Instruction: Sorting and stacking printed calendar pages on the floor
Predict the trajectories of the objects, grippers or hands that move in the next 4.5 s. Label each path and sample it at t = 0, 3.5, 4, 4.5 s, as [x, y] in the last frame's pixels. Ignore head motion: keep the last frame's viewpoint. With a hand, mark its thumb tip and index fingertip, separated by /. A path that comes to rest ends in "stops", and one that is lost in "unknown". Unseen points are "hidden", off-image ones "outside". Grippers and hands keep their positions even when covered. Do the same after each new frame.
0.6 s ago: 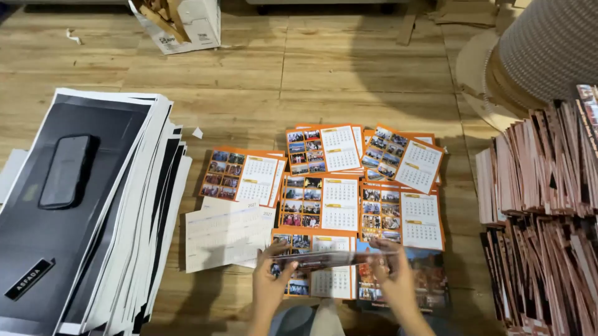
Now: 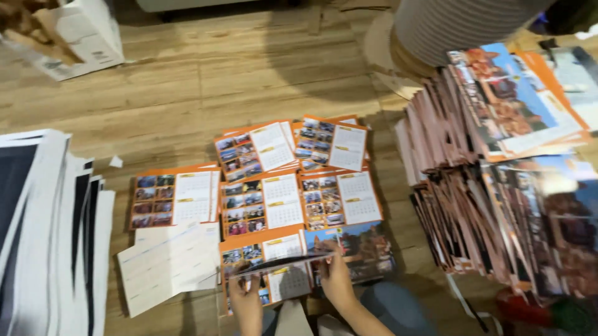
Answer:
collated calendar set: [283, 264] hidden hidden [517, 208]

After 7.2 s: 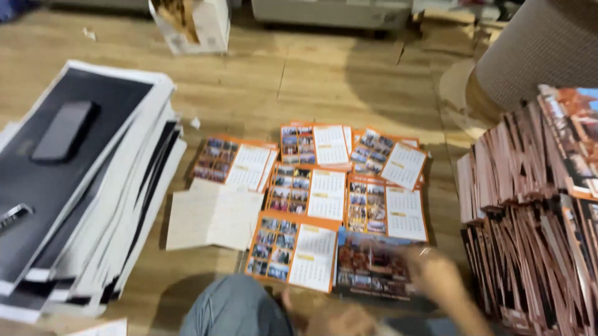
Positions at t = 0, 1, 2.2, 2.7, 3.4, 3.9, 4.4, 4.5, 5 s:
calendar set with blue photo cover: [378, 268] [377, 217] [448, 189] [420, 194] [331, 259] [345, 258] [348, 238] [357, 227] [324, 263]
orange-bordered calendar page: [292, 252] [292, 252] [292, 252] [292, 252] [292, 252] [292, 252] [293, 257] [297, 242] [300, 285]
left hand: outside/[367, 314] [356, 237]/[360, 238] [366, 175]/[375, 172] [376, 227]/[377, 222] [328, 287]/[325, 277] [290, 298]/[291, 267] [285, 271]/[283, 267] [294, 271]/[294, 266] [294, 302]/[300, 289]
right hand: [412, 266]/[408, 258] [387, 233]/[379, 224] [468, 201]/[477, 193] [463, 202]/[463, 193] [347, 288]/[341, 275] [358, 291]/[355, 279] [367, 267]/[367, 258] [373, 265]/[369, 252] [329, 290]/[323, 284]

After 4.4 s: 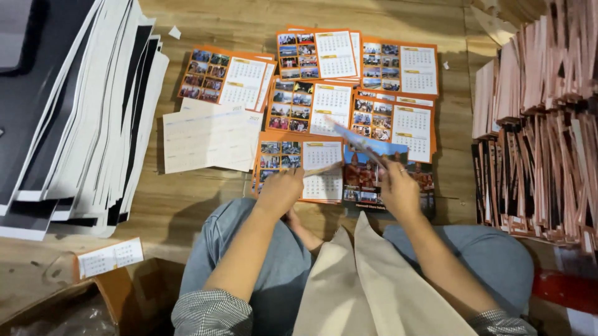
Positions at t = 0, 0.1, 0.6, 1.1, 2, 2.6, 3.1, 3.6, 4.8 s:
calendar set with blue photo cover: [360, 149] [370, 135] [335, 174] [343, 165] [373, 151] [381, 123] [370, 139] [372, 138] [369, 144]
orange-bordered calendar page: [304, 169] [307, 153] [312, 194] hidden hidden hidden hidden hidden hidden
orange-bordered calendar page: [309, 108] [309, 108] [309, 108] [309, 108] [308, 111] [341, 125] hidden hidden hidden
orange-bordered calendar page: [317, 55] [317, 55] [317, 55] [317, 55] [317, 55] [317, 55] [317, 55] [317, 55] [310, 45]
left hand: [296, 182]/[294, 178] [306, 180]/[306, 175] [307, 209]/[312, 197] [317, 192]/[319, 186] [291, 132]/[293, 123] [349, 150]/[355, 148] [344, 224]/[341, 229] [383, 258]/[383, 244] [300, 75]/[299, 69]
right hand: [381, 173]/[382, 165] [389, 170]/[386, 157] [342, 196]/[336, 192] [346, 192]/[341, 181] [382, 175]/[382, 168] [391, 152]/[383, 140] [373, 170]/[361, 151] [379, 169]/[361, 148] [367, 174]/[359, 155]

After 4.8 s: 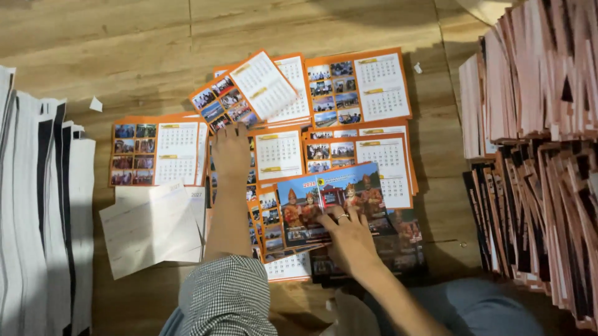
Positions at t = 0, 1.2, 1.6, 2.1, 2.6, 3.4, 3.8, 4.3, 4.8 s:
calendar set with blue photo cover: [332, 207] [319, 221] [321, 221] [321, 223] [321, 193] [320, 242] [324, 249] [324, 246] [325, 216]
orange-bordered calendar page: [154, 154] [154, 154] [154, 154] [161, 161] [243, 185] [267, 246] hidden hidden hidden
white year-planner page: [148, 230] [148, 230] [153, 235] [153, 239] [153, 239] [153, 239] [153, 239] [153, 238] [239, 262]
left hand: [240, 133]/[236, 128] [207, 229]/[181, 221] [187, 211]/[177, 211] [200, 184]/[187, 184] [245, 225]/[238, 225] [249, 261]/[239, 254] [214, 257]/[220, 260] [185, 264]/[189, 264] [265, 274]/[261, 272]
right hand: [335, 247]/[322, 225] [321, 253]/[308, 238] [321, 254]/[307, 237] [323, 255]/[308, 237] [358, 240]/[345, 222] [326, 273]/[303, 257] [303, 297]/[305, 261] [323, 276]/[310, 257] [353, 259]/[349, 248]

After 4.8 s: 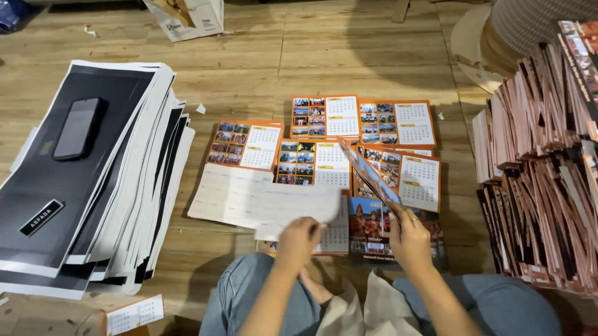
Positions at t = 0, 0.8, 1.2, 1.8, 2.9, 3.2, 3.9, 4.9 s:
calendar set with blue photo cover: [372, 180] [337, 209] [339, 212] [347, 216] [331, 233] [336, 222] [342, 217] outside
white year-planner page: [299, 213] [309, 225] [311, 225] hidden hidden hidden hidden hidden
left hand: [317, 226]/[313, 226] [305, 240]/[288, 224] [315, 248]/[311, 223] [296, 233]/[290, 207] [306, 231]/[291, 220] [307, 228]/[301, 213] [309, 221]/[299, 197] [303, 214]/[300, 196]
right hand: [389, 214]/[387, 205] [353, 237]/[344, 224] [350, 235]/[350, 228] [349, 242]/[341, 232] [368, 227]/[379, 221] [367, 224]/[385, 211] [365, 227]/[387, 198] outside

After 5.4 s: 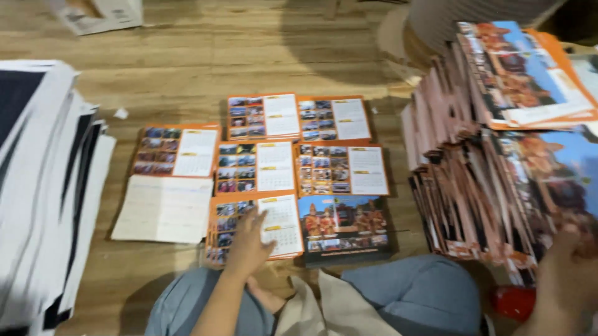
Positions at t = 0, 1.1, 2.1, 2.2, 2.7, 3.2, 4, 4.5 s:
calendar set with blue photo cover: [551, 191] [513, 192] [513, 192] [513, 192] [513, 192] [513, 192] [513, 192] hidden
blue photo calendar cover: [346, 227] [346, 228] [372, 152] [366, 161] [377, 151] [397, 124] [410, 120] [304, 207]
left hand: [275, 242]/[267, 211] [276, 250]/[271, 224] [319, 196]/[320, 186] [317, 193]/[316, 192] [336, 133]/[334, 128] [310, 138]/[314, 136] [333, 178]/[331, 162] [257, 230]/[251, 215]
right hand: [568, 229]/[570, 224] [344, 244]/[345, 235] [363, 170]/[367, 153] [343, 184]/[344, 175] [356, 179]/[351, 166] [380, 154]/[379, 149] [377, 165]/[369, 141] [298, 231]/[282, 216]

